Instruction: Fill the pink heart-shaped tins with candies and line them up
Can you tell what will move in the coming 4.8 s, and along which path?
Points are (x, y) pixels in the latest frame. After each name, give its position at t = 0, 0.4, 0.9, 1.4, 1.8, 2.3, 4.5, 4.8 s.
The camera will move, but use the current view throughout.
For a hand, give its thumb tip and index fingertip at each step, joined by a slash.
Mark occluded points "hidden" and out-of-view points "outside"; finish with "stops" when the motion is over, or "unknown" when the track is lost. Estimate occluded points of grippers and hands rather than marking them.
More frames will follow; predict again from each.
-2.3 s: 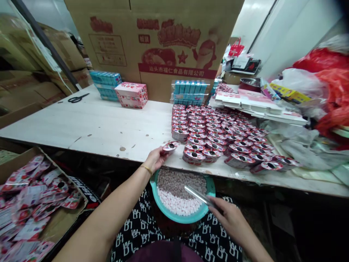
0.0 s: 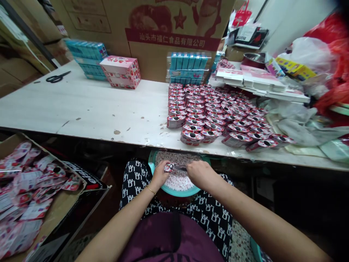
pink candy tin: (168, 167) (154, 163) (156, 164) (165, 167) (164, 168) (164, 167) (175, 128) (175, 128)
pink candy tin: hidden hidden hidden hidden hidden hidden (45, 182) (159, 168)
left hand: (170, 172)/(172, 164) (157, 166)/(153, 160) (158, 166)/(155, 160) (163, 171)/(165, 163) (168, 172)/(166, 164) (170, 171)/(165, 164) (60, 178)/(56, 171) (161, 174)/(159, 163)
right hand: (190, 171)/(189, 173) (186, 174)/(182, 171) (187, 171)/(184, 165) (191, 169)/(187, 170) (196, 171)/(192, 171) (194, 170)/(187, 165) (181, 175)/(179, 170) (192, 174)/(188, 168)

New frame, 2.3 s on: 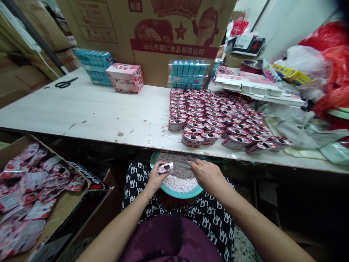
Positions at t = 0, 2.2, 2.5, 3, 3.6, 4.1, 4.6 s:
pink candy tin: (165, 168) (176, 129) stops
pink candy tin: hidden (53, 180) (160, 169) (173, 170) (152, 166) (165, 166) (164, 166)
left hand: (171, 172)/(166, 165) (67, 177)/(63, 171) (162, 174)/(161, 164) (172, 173)/(174, 166) (157, 169)/(152, 162) (167, 170)/(167, 163) (166, 171)/(165, 163)
right hand: (194, 170)/(188, 166) (182, 176)/(180, 171) (193, 175)/(189, 169) (193, 170)/(191, 171) (178, 175)/(176, 170) (191, 169)/(187, 165) (190, 166)/(186, 166)

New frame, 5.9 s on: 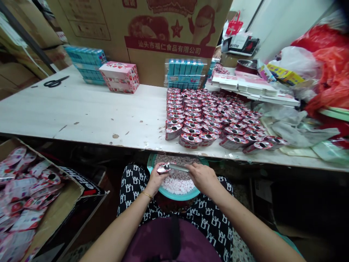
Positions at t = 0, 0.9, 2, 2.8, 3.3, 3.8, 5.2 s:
metal scoop: (179, 168) (188, 177) (173, 174) (186, 171) (189, 168) (173, 172) (164, 158)
pink candy tin: (164, 169) (174, 135) stops
pink candy tin: hidden hidden (1, 222) (168, 170) (160, 166) (149, 167) (163, 168)
left hand: (170, 174)/(166, 164) (142, 140)/(130, 128) (34, 210)/(28, 202) (167, 168)/(168, 163) (161, 166)/(158, 158) (147, 166)/(146, 161) (159, 165)/(160, 162)
right hand: (191, 171)/(186, 166) (200, 183)/(196, 177) (175, 179)/(172, 175) (196, 174)/(191, 170) (199, 171)/(194, 169) (179, 176)/(177, 172) (166, 167)/(169, 160)

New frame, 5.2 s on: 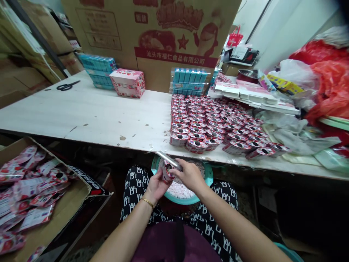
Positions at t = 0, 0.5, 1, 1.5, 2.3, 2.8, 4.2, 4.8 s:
metal scoop: (170, 161) (141, 128) (191, 183) (178, 177) (185, 174) (185, 177) (193, 167) (191, 177)
pink candy tin: (167, 171) (152, 132) (154, 128) stops
pink candy tin: hidden hidden hidden (95, 195) (175, 174) (161, 171) (164, 170) (156, 138)
left hand: (163, 168)/(165, 164) (69, 183)/(56, 178) unknown
right hand: (172, 169)/(174, 163) (151, 132)/(148, 127) (200, 186)/(195, 184) (177, 180)/(175, 176) (195, 177)/(194, 178) (192, 180)/(189, 179) (202, 173)/(198, 168) (200, 183)/(195, 177)

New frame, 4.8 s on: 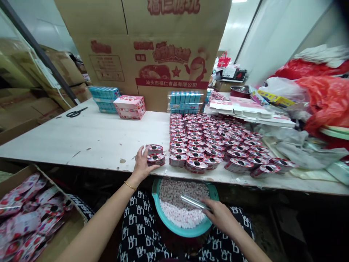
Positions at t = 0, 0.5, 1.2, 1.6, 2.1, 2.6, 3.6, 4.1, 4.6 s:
metal scoop: (195, 202) (189, 203) (185, 208) (184, 209) (184, 210) (183, 210) (184, 210) (184, 210) hidden
pink candy tin: (154, 149) (154, 149) (154, 149) (154, 149) (155, 148) (157, 147) (151, 148) (149, 146) (142, 164)
pink candy tin: (156, 159) (152, 156) (152, 156) (152, 156) (152, 156) (154, 156) (181, 167) stops
left hand: (158, 165)/(149, 147) (177, 166)/(176, 151) (185, 150)/(183, 140) (184, 137)/(181, 131) (183, 125)/(181, 120) (159, 151)/(158, 142) (178, 172)/(179, 161) (153, 144)/(148, 139) (142, 169)/(138, 163)
right hand: (204, 210)/(199, 202) (198, 211)/(193, 203) (194, 217)/(189, 209) unknown

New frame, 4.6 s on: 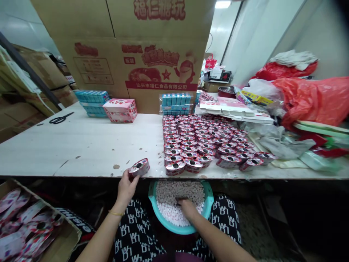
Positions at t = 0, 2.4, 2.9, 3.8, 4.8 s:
pink candy tin: (139, 168) (151, 145) stops
pink candy tin: hidden (10, 261) (163, 202) (172, 200) (169, 197)
left hand: (139, 174)/(135, 168) outside/(17, 255) (160, 201)/(164, 199) (170, 205)/(173, 196) (167, 203)/(169, 193)

